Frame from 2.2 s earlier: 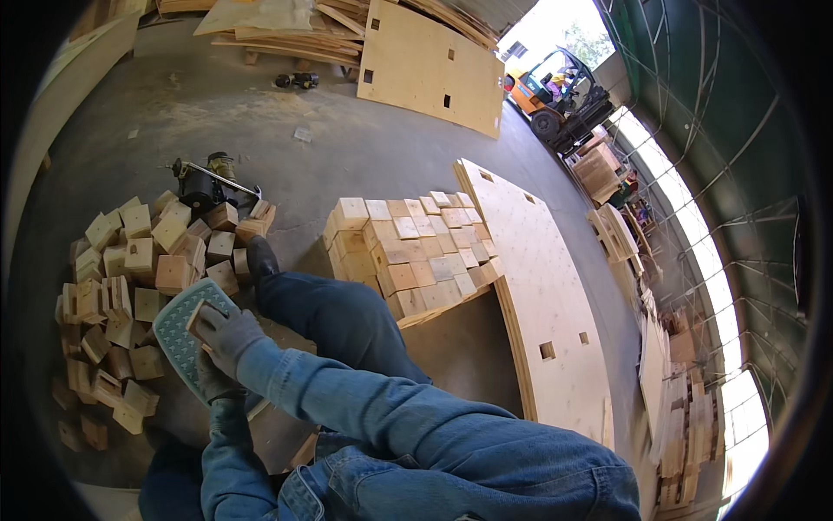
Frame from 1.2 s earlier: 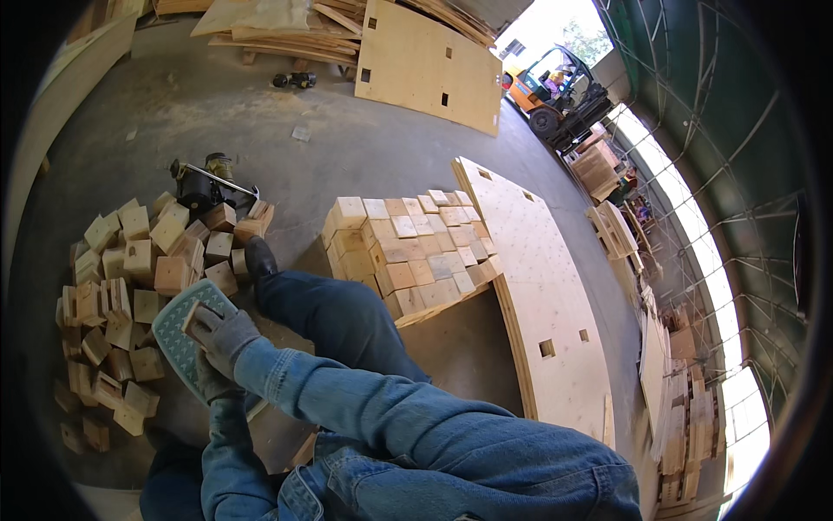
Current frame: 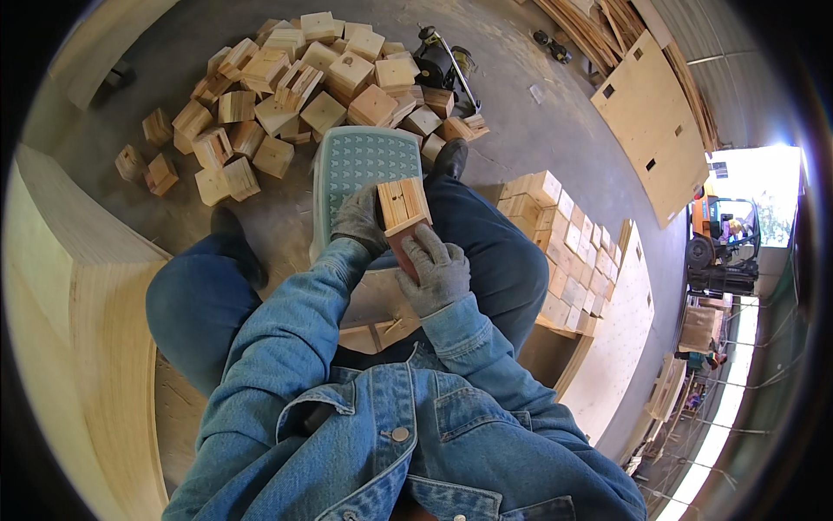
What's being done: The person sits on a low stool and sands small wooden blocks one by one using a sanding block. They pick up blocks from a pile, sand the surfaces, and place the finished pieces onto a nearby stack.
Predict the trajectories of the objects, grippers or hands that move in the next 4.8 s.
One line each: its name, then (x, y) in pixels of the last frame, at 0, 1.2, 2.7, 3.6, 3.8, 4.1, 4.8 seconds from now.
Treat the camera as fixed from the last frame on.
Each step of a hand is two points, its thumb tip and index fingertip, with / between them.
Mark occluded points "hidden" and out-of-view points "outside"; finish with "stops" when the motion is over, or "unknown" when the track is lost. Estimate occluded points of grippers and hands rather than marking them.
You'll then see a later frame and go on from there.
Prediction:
layered wooden block: (402, 203) (394, 208) (404, 206) (387, 200) (380, 196) (367, 193) (354, 167)
red-brown sanding block: (409, 247) (420, 193) (444, 236) (422, 225) (419, 230) (418, 219) (403, 217)
left hand: (401, 223)/(389, 189) (397, 229)/(384, 186) (396, 221)/(388, 191) (378, 219)/(368, 185) (372, 213)/(359, 179) (354, 203)/(345, 175) (337, 188)/(327, 161)
right hand: (403, 278)/(407, 243) (412, 217)/(420, 184) (440, 231)/(448, 210) (424, 221)/(428, 206) (417, 224)/(424, 206) (416, 209)/(421, 195) (402, 216)/(411, 191)

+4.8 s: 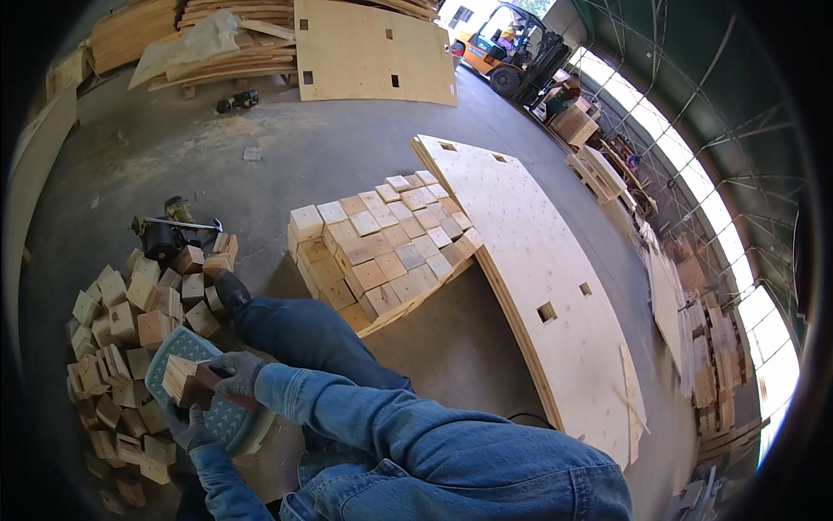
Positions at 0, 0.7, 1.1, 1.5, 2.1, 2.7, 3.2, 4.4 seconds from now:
layered wooden block: (184, 380) (193, 381) (186, 383) (188, 383) (193, 389) (199, 383) (205, 389) (206, 369)
red-brown sanding block: (224, 386) (229, 400) (229, 399) (235, 394) (242, 396) (214, 399) (184, 373) (206, 397)
left hand: (191, 403)/(170, 395) (215, 398)/(179, 384) (207, 399)/(163, 385) (208, 396)/(168, 385) (213, 399)/(173, 389) (177, 395)/(185, 375) (218, 387)/(191, 378) (220, 383)/(194, 372)
right hand: (219, 388)/(211, 364) (241, 413)/(227, 395) (237, 415)/(226, 397) (243, 408)/(236, 390) (241, 404)/(233, 378) (230, 421)/(210, 400) (193, 389)/(180, 373) (220, 411)/(196, 394)

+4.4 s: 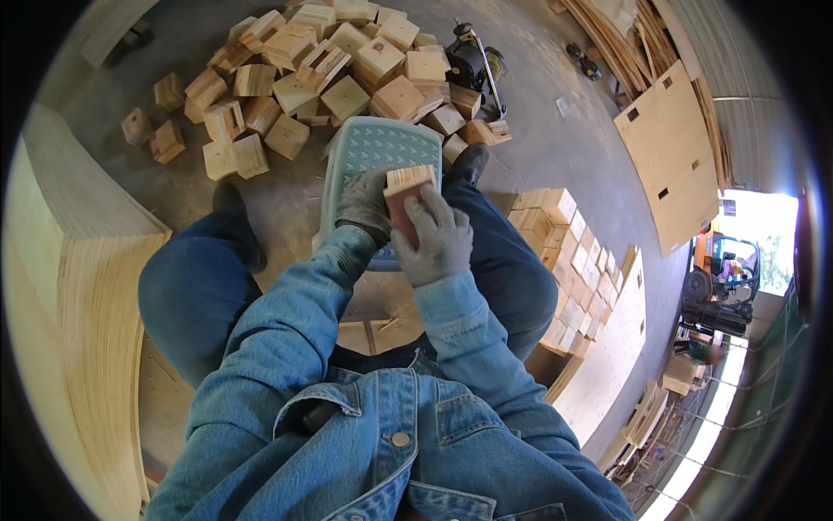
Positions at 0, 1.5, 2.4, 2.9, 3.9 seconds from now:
red-brown sanding block: (410, 214) (429, 234) (423, 231) (412, 145) (398, 164)
left hand: (403, 207)/(396, 172) (407, 211)/(399, 175) (405, 216)/(397, 175) (389, 180)/(391, 170) (358, 168)/(372, 163)
right hand: (400, 235)/(408, 202) (417, 257)/(428, 225) (412, 256)/(422, 221) (398, 174)/(410, 142) (381, 197)/(393, 169)

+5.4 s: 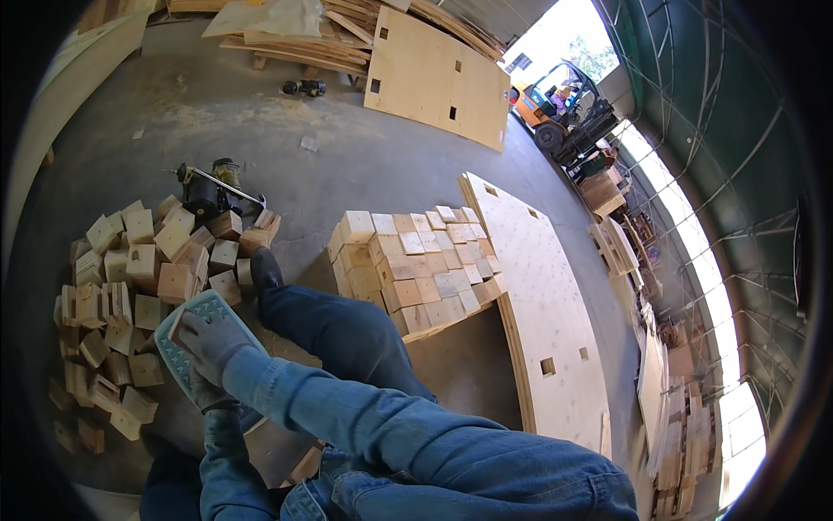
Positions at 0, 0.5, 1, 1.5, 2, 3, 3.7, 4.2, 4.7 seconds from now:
layered wooden block: hidden (219, 351) (216, 363) (230, 347) (231, 349) (228, 343) (235, 347) (224, 350) (215, 344)
red-brown sanding block: (182, 332) (236, 376) (199, 312) (251, 364) (220, 315) (241, 363) (212, 301) (261, 324) (248, 330)
left hand: (203, 361)/(202, 347) (193, 357)/(205, 340) (237, 369)/(200, 348) (241, 364)/(212, 346) (244, 365)/(210, 342) (240, 362)/(210, 342) (243, 365)/(210, 342) (236, 371)/(187, 353) (228, 365)/(197, 346)
right hand: (198, 364)/(187, 339) (247, 402)/(231, 376) (206, 335)/(197, 314) (262, 387)/(246, 360) (225, 336)/(216, 304) (252, 384)/(232, 354) (213, 315)/(204, 282) (254, 332)/(250, 301) (243, 340)/(235, 308)

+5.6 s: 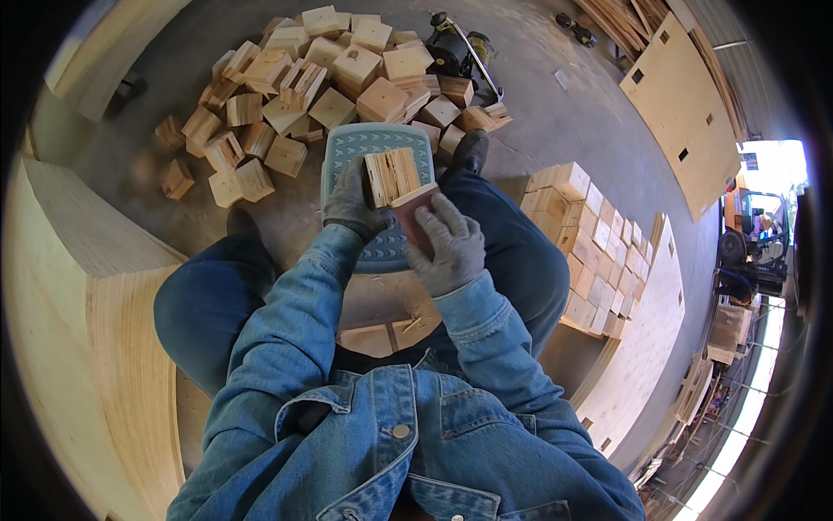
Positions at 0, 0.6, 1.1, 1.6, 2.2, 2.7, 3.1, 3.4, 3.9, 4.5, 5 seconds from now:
red-brown sanding block: (419, 219) (393, 142) (410, 224) (405, 166) (413, 137) (443, 218) (415, 141) (418, 196) (393, 142) (405, 217) (398, 178)
left hand: (395, 210)/(361, 155) (403, 198)/(381, 161) stops
right hand: (414, 249)/(422, 213) (385, 165)/(392, 132) (404, 252)/(407, 215) (395, 194)/(402, 156) (404, 157)/(413, 125) (431, 236)/(444, 202) (406, 166)/(417, 133) (407, 224)/(414, 185) (384, 168)/(389, 133) (400, 245)/(399, 208) (390, 207)/(398, 169)

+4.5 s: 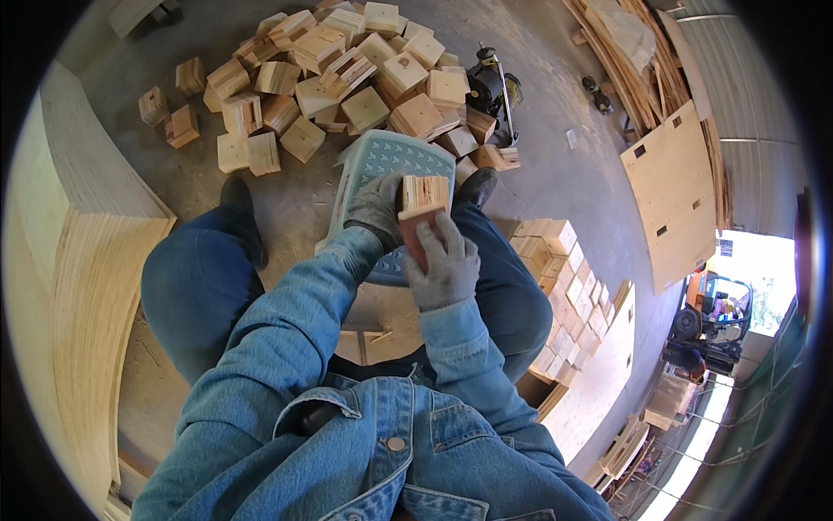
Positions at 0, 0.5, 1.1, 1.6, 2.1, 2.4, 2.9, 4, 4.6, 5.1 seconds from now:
layered wooden block: (424, 195) (409, 199) (399, 160) (308, 96) (267, 72) (277, 71) (266, 85) (295, 99) (292, 96) (368, 149)
red-brown sanding block: (423, 237) (425, 198) (424, 266) (389, 259) (370, 259) (353, 276) (351, 241) (434, 170) (380, 228) (398, 245)
left hand: (419, 220)/(407, 177) (416, 224)/(407, 176) (413, 192)/(383, 140) (309, 107)/(290, 80) (253, 86)/(256, 63) (253, 92)/(256, 63) (227, 133)/(240, 73) (280, 154)/(257, 88) (283, 135)/(268, 66) (314, 162)/(364, 103)
right hand: (410, 261)/(420, 227) (410, 223)/(428, 189) (411, 291)/(428, 258) (381, 291)/(391, 254) (371, 292)/(371, 255) (358, 305)/(347, 276) (358, 263)/(348, 233) (426, 188)/(441, 162) (369, 260)/(383, 223) (400, 265)/(428, 229)

